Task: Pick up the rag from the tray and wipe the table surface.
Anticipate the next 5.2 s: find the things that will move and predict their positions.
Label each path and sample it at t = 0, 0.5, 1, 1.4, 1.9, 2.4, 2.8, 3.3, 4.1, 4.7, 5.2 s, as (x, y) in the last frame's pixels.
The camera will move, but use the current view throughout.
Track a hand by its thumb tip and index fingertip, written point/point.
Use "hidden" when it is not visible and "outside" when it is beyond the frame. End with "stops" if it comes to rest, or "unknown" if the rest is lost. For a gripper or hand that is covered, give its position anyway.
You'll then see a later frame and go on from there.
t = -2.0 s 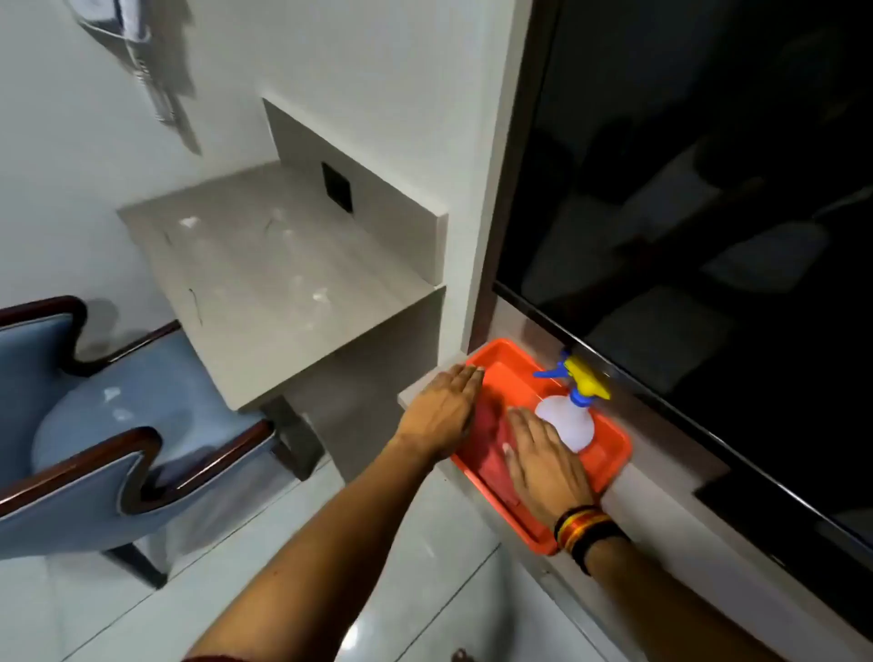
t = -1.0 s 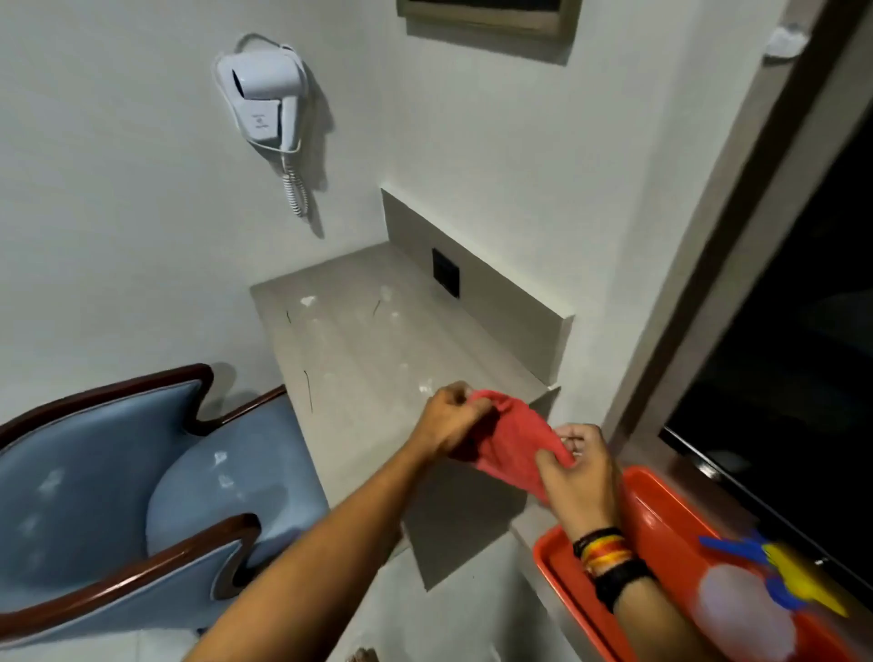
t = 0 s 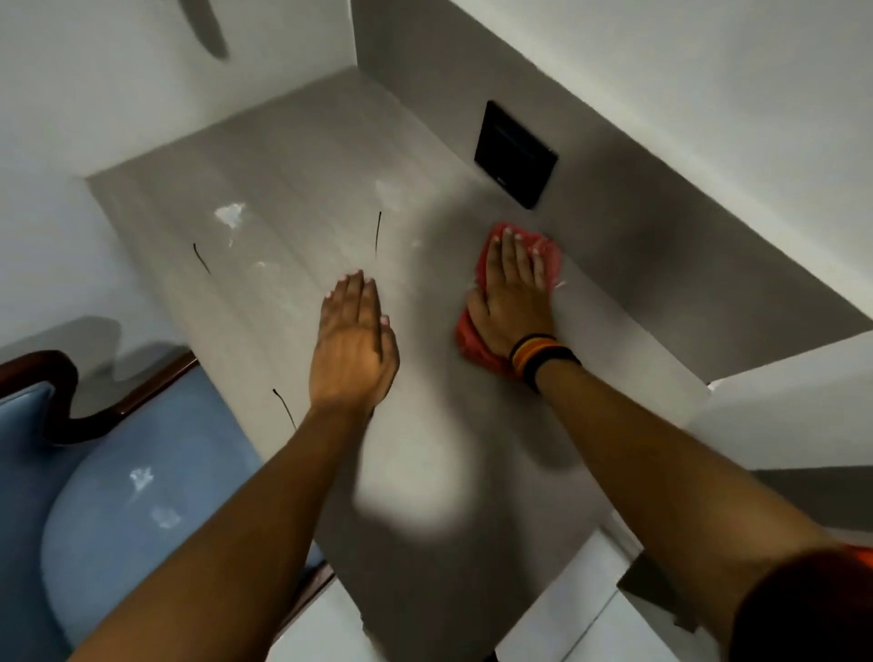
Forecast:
red cleaning rag: (506, 295) (475, 285) (521, 338) (487, 380) (475, 414) (429, 291) (405, 277) (407, 231) (384, 247) (342, 204) (262, 204)
left hand: (379, 322)/(364, 283) (375, 322)/(356, 278) (376, 325)/(356, 278) (373, 327)/(356, 280) (374, 327)/(357, 280) (374, 324)/(357, 277) (370, 326)/(356, 281) (372, 329)/(353, 281) (373, 329)/(355, 280) (356, 300)/(332, 250) (257, 180)/(221, 160)
right hand: (476, 287)/(504, 244) (449, 268)/(473, 229) (507, 332)/(492, 292) (470, 373)/(462, 319) (460, 411)/(458, 355) (415, 284)/(407, 248) (388, 276)/(364, 247) (392, 225)/(375, 200) (369, 246)/(349, 221) (362, 163)/(361, 149) (376, 174)/(378, 157)

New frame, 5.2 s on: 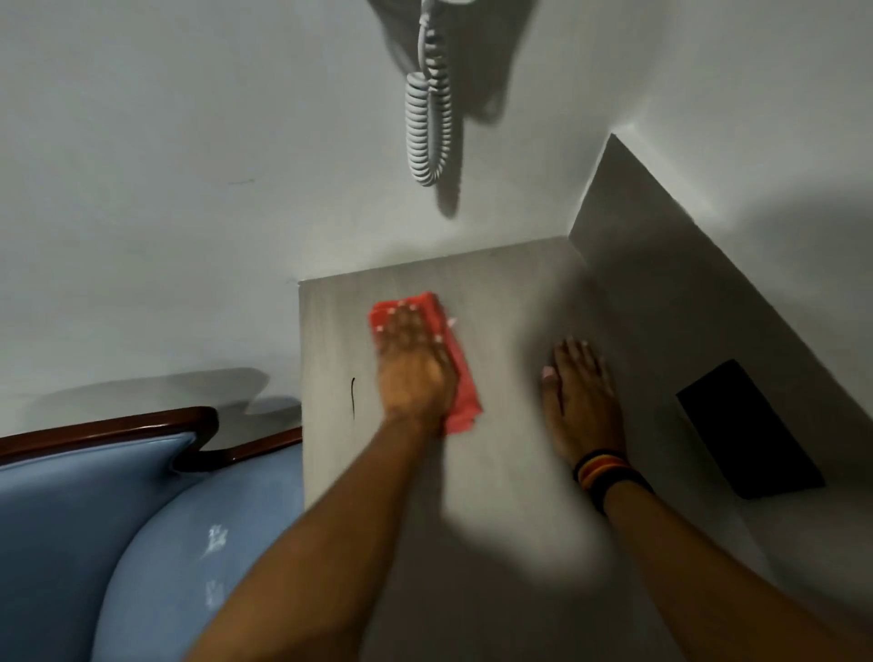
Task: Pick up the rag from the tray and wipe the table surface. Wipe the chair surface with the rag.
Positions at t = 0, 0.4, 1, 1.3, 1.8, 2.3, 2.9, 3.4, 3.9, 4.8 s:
red cleaning rag: (430, 362) (374, 428) (369, 423) (367, 387) (369, 417) (355, 500) (381, 646) outside outside (261, 508)
left hand: (435, 337)/(411, 306) (384, 399)/(362, 358) (387, 399)/(357, 357) (386, 370)/(361, 330) (385, 401)/(360, 358) (369, 481)/(344, 429) (396, 627)/(359, 556) outside outside (131, 612)/(125, 575)
right hand: (554, 371)/(561, 345) (545, 373)/(563, 344) (545, 374)/(562, 346) (545, 373)/(562, 345) (545, 373)/(563, 346) (518, 417)/(534, 381) (490, 561)/(503, 503) outside outside (236, 500)/(251, 467)

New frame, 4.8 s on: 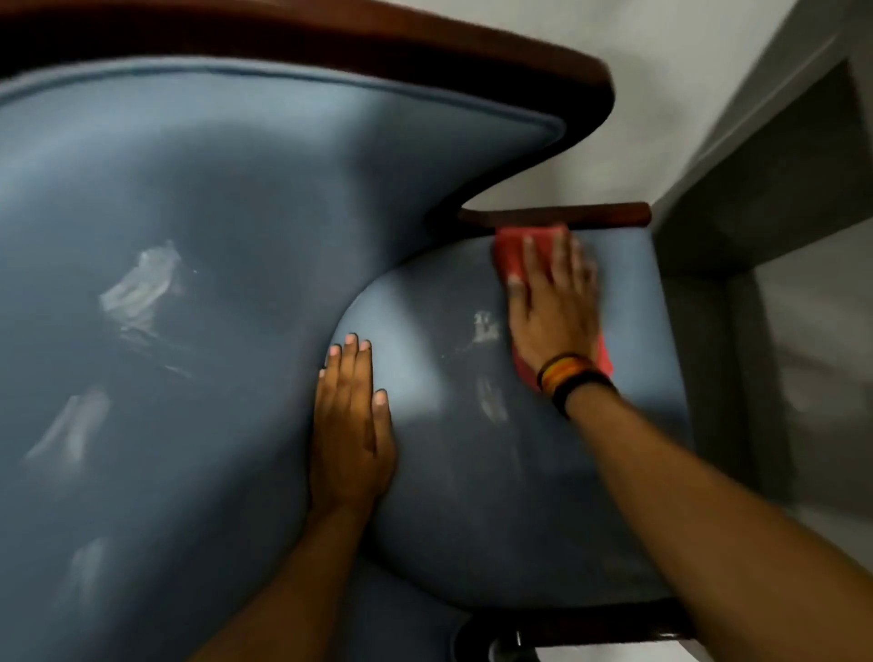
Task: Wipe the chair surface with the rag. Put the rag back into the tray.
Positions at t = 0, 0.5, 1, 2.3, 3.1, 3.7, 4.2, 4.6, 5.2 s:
red cleaning rag: (548, 303) (627, 446) (520, 467) (162, 269) (182, 392) (272, 498) outside hidden hidden
left hand: (374, 393)/(359, 344) (372, 394)/(357, 346) (374, 393)/(358, 343) outside outside/(9, 84) outside/(47, 118) (33, 572)/(124, 575) unknown
right hand: (516, 282)/(531, 242) (604, 447)/(606, 395) (509, 485)/(488, 429) (161, 224)/(247, 190) (195, 335)/(270, 309) (274, 448)/(310, 407) outside unknown

